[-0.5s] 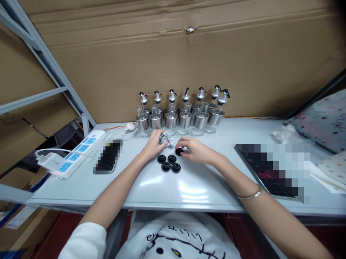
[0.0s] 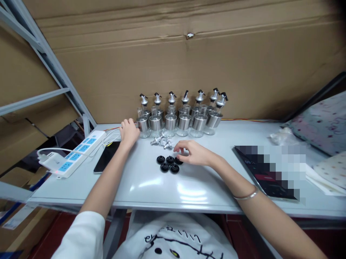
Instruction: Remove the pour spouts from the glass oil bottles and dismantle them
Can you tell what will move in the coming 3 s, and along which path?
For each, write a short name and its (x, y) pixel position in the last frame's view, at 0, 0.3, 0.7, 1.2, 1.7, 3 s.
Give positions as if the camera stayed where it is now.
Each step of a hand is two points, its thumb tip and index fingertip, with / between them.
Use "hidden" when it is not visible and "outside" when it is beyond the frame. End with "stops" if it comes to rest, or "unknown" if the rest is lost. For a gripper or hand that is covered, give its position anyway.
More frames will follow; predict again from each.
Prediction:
cream round earbud case: (128, 130) (126, 132) (124, 134) (121, 144) (125, 146) (123, 157)
cream wireless earbud: hidden hidden hidden (124, 148) (127, 148) (126, 155)
left hand: (135, 128)/(132, 123) (135, 131)/(133, 125) (127, 133)/(126, 129) (128, 147)/(120, 136) (132, 149)/(128, 143) (127, 155)/(127, 157)
right hand: (179, 156)/(175, 154) (177, 151)/(175, 149) (168, 147)/(166, 149) (132, 151)/(127, 149) (130, 149)/(129, 150) (127, 159)/(126, 159)

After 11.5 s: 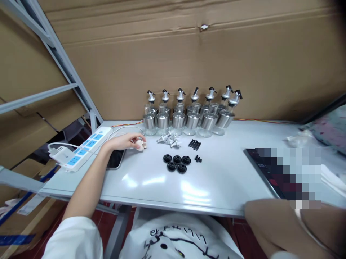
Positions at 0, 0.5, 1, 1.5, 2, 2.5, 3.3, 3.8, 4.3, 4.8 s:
cream round earbud case: (141, 145) (140, 144) (140, 144) (141, 139) (142, 139) (139, 137) (138, 130) stops
left hand: (143, 148)/(145, 143) (142, 148)/(147, 140) (142, 148)/(147, 139) (142, 144)/(147, 133) (143, 144)/(147, 134) (140, 138)/(143, 134) (155, 137)/(157, 134) (161, 150)/(164, 150) (161, 149)/(164, 149) (152, 133)/(149, 124)

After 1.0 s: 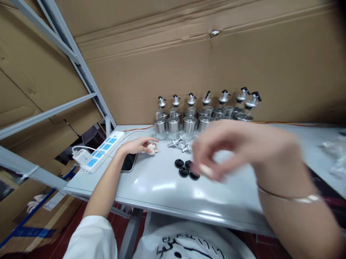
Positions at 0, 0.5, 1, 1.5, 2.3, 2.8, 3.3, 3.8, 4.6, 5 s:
cream round earbud case: (152, 148) (153, 144) (154, 144) (151, 142) (151, 135) stops
left hand: (154, 152)/(158, 143) (153, 148)/(158, 137) (154, 148)/(159, 138) (152, 143)/(154, 138) (167, 141)/(168, 138) (172, 154)/(175, 154) (172, 154)/(175, 154) (163, 138)/(160, 129) stops

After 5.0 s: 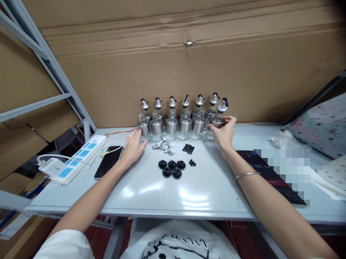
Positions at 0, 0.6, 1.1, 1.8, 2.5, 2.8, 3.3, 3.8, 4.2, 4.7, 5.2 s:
glass oil bottle with steel sleeve: (215, 125) (211, 125) (202, 133) (202, 137) (202, 136) (200, 135) (223, 125) (219, 129) (215, 125) stops
silver and black pour spout: (223, 106) (191, 125) (183, 137) (187, 146) (187, 151) (183, 148) (180, 155) (178, 158) (177, 160) (171, 150) (171, 148)
small black spout lever: (226, 101) (185, 125) (176, 138) (178, 152) (178, 158) (175, 154) (174, 157) (174, 153) (174, 151) (174, 148) (173, 146)
left hand: (146, 142)/(141, 130) (166, 139)/(163, 130) (186, 136)/(176, 148) (185, 151)/(180, 152) (186, 156)/(184, 153) (182, 154)/(181, 152) (181, 156)/(177, 157) (180, 160)/(175, 161) (180, 161)/(173, 160) (171, 151)/(167, 152) (176, 151)/(171, 147)
right hand: (209, 123)/(224, 117) (201, 129)/(202, 119) (194, 135)/(193, 124) (197, 136)/(195, 129) (198, 133)/(197, 128) (195, 132)/(195, 127) (214, 121)/(228, 120) (212, 127)/(223, 120) (218, 129)/(222, 119) (188, 133)/(185, 131) (175, 145)/(174, 146)

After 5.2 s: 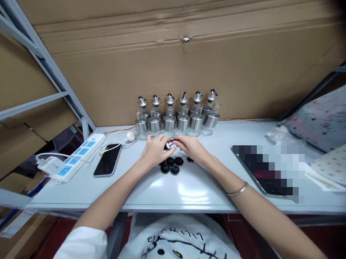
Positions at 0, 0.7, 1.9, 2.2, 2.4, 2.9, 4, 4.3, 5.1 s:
small black spout lever: (171, 142) (182, 142) (199, 148) (195, 149) (196, 147) (192, 146) (190, 148) (189, 148) (193, 146)
right hand: (173, 142)/(172, 143) (180, 133)/(179, 142) (201, 149)/(204, 152) (195, 144)/(198, 151) (197, 144)/(196, 144) (192, 145)/(193, 147) (184, 142)/(185, 142) (182, 144)/(183, 144) (192, 147)/(191, 143)

